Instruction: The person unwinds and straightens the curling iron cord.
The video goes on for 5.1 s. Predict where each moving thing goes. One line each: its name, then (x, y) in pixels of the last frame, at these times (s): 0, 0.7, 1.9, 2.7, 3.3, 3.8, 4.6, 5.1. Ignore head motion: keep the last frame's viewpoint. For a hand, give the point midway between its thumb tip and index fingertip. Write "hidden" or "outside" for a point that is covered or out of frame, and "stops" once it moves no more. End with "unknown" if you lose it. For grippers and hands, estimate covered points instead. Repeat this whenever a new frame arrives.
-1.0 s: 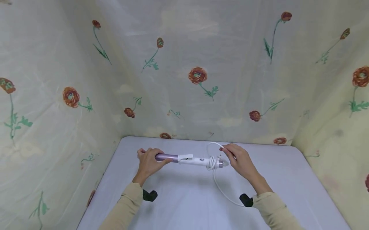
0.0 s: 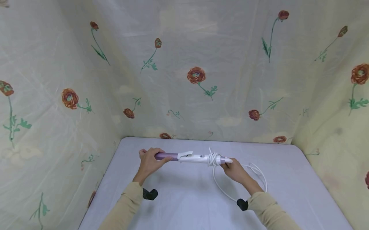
white and purple curling iron with cord: (184, 158) (182, 150) (184, 156) (184, 160) (182, 154) (182, 153) (185, 154) (185, 153)
right hand: (223, 159) (218, 179) (231, 156) (231, 148) (225, 164) (220, 161) (214, 168) (211, 172)

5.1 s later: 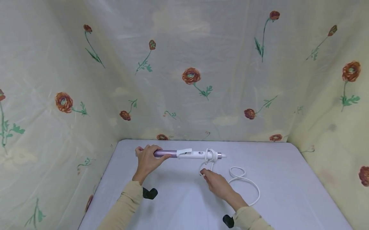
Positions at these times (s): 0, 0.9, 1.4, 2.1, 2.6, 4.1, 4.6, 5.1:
right hand: (208, 172) (210, 179) (217, 170) (221, 149) (223, 147) (221, 173) (226, 158) (230, 143)

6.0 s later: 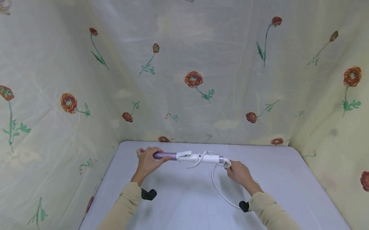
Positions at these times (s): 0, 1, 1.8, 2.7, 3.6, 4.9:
white and purple curling iron with cord: (183, 157) (185, 155) (185, 156) (185, 157) (185, 164) (183, 155)
right hand: (230, 164) (213, 164) (207, 173) (215, 156) (222, 148) (225, 184)

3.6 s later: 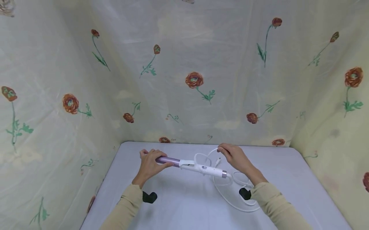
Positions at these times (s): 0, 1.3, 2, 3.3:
white and purple curling iron with cord: (186, 165) (184, 156) (185, 166) (189, 156)
right hand: (223, 148) (225, 185) (230, 146) (217, 204)

